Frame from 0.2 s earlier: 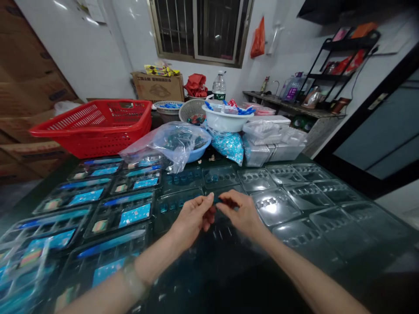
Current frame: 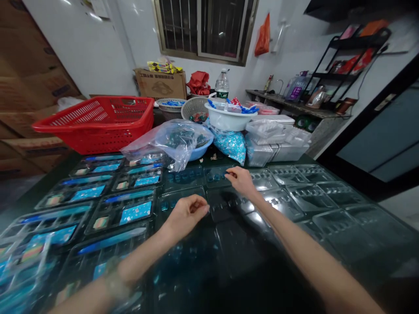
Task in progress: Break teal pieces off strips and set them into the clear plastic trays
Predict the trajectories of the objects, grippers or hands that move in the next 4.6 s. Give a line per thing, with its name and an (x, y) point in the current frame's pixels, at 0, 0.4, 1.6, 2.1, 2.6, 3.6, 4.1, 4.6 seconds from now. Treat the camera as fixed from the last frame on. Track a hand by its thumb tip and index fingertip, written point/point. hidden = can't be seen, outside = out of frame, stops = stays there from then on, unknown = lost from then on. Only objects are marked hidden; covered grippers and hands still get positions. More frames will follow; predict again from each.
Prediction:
small teal plastic piece: hidden hidden (214, 239) (223, 232) (223, 221) (226, 176) stops
left hand: (210, 206)/(209, 209) (198, 221)/(202, 220) (218, 245)/(220, 244) (221, 229)/(225, 235) (227, 221)/(229, 228) (189, 232)/(196, 230) (203, 247)/(208, 246) (212, 221)/(210, 219)
right hand: (226, 177)/(226, 174) (224, 178)/(224, 179) (220, 185)/(214, 178) (229, 241)/(224, 228) (231, 230)/(226, 219) (229, 176)/(226, 176) (233, 177)/(227, 169) (216, 239)/(208, 225)

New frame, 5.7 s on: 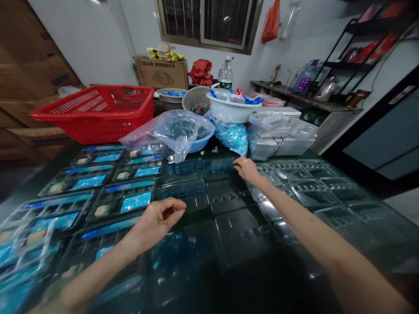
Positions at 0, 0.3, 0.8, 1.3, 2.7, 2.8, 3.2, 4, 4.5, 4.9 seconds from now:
small teal plastic piece: hidden hidden hidden (178, 246) (196, 246) (196, 245) (202, 239) (224, 199) (211, 202) (214, 198)
left hand: (185, 211)/(188, 209) (182, 211)/(184, 210) (172, 222)/(180, 219) (178, 254)/(179, 246) (195, 252)/(197, 250) (194, 249)/(198, 247) (196, 245)/(207, 242) (193, 228)/(197, 223) (156, 241)/(167, 231) (178, 238)/(184, 238)
right hand: (237, 165)/(233, 164) (239, 165)/(234, 164) (240, 168)/(233, 166) (201, 251)/(187, 241) (203, 253)/(195, 241) (206, 253)/(195, 240) (208, 249)/(198, 234) (224, 205)/(223, 202) (214, 202)/(214, 201) (218, 202)/(218, 202)

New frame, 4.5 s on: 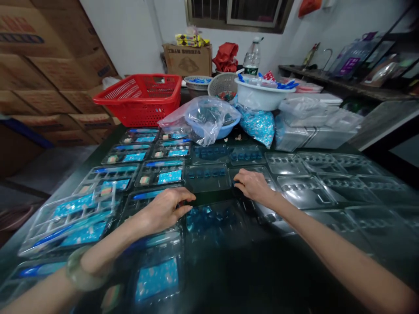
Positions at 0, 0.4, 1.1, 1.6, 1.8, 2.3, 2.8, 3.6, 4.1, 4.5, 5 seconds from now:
small teal plastic piece: hidden hidden (236, 199) (240, 203) (245, 200) (244, 206) (250, 209) (257, 206) (252, 177) (246, 179) (247, 180)
left hand: (191, 206)/(198, 200) (207, 207)/(211, 209) (237, 191)/(233, 185) (236, 192)/(235, 190) (240, 204)/(243, 202) (242, 213)/(245, 216) (247, 217)/(254, 216) (257, 211)/(261, 222) (244, 184)/(245, 178) (243, 182)/(244, 183) (231, 191)/(234, 186)
right hand: (237, 183)/(237, 183) (241, 184)/(240, 184) (238, 208)/(236, 196) (242, 209)/(245, 202) (248, 205)/(248, 200) (248, 211)/(246, 205) (254, 215)/(252, 208) (261, 211)/(255, 204) (255, 177)/(251, 174) (250, 181)/(247, 182) (249, 190)/(244, 182)

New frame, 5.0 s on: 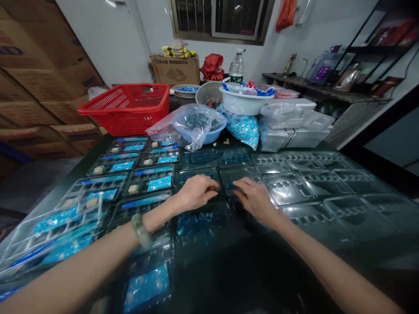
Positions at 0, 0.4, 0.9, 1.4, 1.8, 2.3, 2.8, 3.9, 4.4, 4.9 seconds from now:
small teal plastic piece: hidden (220, 198) (230, 202) (238, 204) (245, 207) (244, 203) (254, 184) (243, 182) stops
small teal plastic piece: hidden hidden hidden hidden hidden hidden hidden hidden (219, 202) (240, 202)
left hand: (219, 193)/(223, 188) (222, 202)/(224, 202) (233, 194)/(230, 196) (237, 207)/(244, 203) (241, 207)/(246, 212) (244, 199)/(244, 208) (243, 199)/(241, 200) (210, 213)/(212, 216) (221, 200)/(219, 207) (241, 197)/(240, 202)
right hand: (237, 192)/(232, 184) (234, 206)/(229, 199) (234, 208)/(233, 200) (243, 209)/(240, 203) (249, 208)/(247, 207) (249, 207)/(247, 209) (256, 188)/(253, 183) (243, 190)/(238, 179) (234, 215)/(230, 199) (247, 206)/(242, 197)

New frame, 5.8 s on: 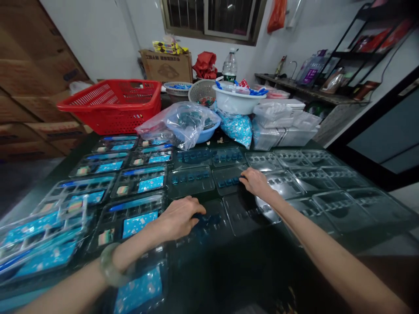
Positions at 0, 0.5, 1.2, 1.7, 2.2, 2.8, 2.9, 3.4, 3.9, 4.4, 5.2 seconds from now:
small teal plastic piece: hidden (215, 206) (222, 210) (226, 214) (225, 212) (229, 208) (231, 207) (239, 206) (242, 208) (267, 176) (247, 174)
left hand: (199, 218)/(207, 214) (211, 203)/(212, 208) (221, 212)/(217, 215) (222, 216)/(224, 216) (220, 214)/(223, 216) (223, 209)/(236, 208) (224, 207)/(237, 207) (241, 207)/(244, 209) (240, 209)/(246, 214) (217, 195)/(218, 199) (210, 200)/(212, 204)
right hand: (242, 177)/(242, 177) (219, 214)/(213, 199) (226, 213)/(219, 217) (231, 213)/(228, 218) (228, 214)/(227, 217) (235, 215)/(233, 215) (236, 216)/(233, 216) (242, 213)/(242, 204) (248, 211)/(245, 208) (268, 177)/(266, 176) (247, 176)/(246, 176)

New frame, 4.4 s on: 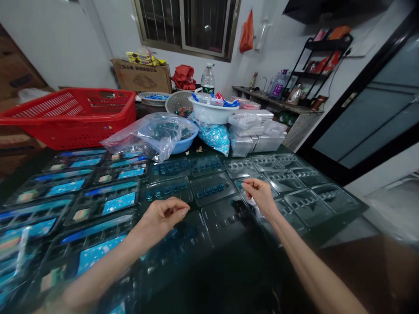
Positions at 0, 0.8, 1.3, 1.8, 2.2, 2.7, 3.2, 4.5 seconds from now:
small teal plastic piece: (242, 184) (225, 184) (225, 185) (226, 186) stops
small teal plastic piece: hidden hidden hidden (156, 244) (169, 240) (198, 243) (224, 230) hidden
left hand: (190, 211)/(192, 214) (184, 217)/(187, 220) (161, 221)/(166, 220) (151, 249)/(156, 246) (167, 244)/(172, 239) (198, 243)/(194, 245) (198, 229)/(197, 236) (201, 241)/(207, 252)
right hand: (243, 185)/(242, 184) (226, 185)/(225, 186) (229, 184)/(227, 184) (210, 212)/(204, 201) (172, 249)/(169, 245) (199, 256)/(198, 244) (229, 234)/(225, 231) (206, 243)/(203, 237)

